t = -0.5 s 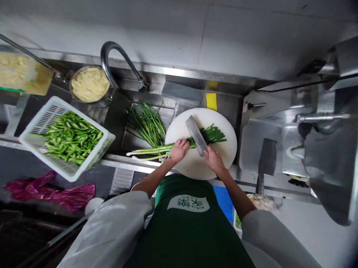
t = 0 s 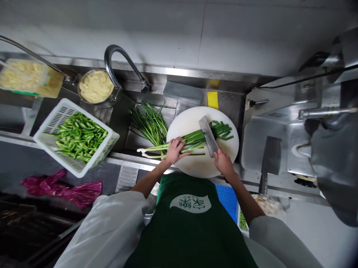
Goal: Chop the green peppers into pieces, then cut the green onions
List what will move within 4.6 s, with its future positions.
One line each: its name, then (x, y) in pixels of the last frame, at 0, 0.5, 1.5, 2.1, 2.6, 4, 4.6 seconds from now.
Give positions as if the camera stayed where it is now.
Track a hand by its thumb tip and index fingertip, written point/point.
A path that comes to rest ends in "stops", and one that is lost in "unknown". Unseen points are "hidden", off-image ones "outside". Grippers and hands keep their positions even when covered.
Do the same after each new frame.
steel cleaver: (208, 136) (207, 136) (213, 138) (201, 146) (194, 137) (199, 141) (207, 143)
bunch of green onions: (182, 144) (180, 144) (177, 145) (175, 151) (174, 151) (163, 140) (175, 147)
left hand: (189, 152)/(186, 142) (188, 143)/(187, 141) (187, 149)/(187, 147) (188, 151)/(189, 147) (188, 152)/(189, 148) (176, 136)/(171, 126) (185, 152)/(179, 137)
right hand: (215, 153)/(216, 153) (215, 153)/(215, 154) (218, 160)/(219, 161) (212, 167)/(213, 167) (205, 154)/(204, 150) (208, 157)/(209, 157) (214, 160)/(215, 161)

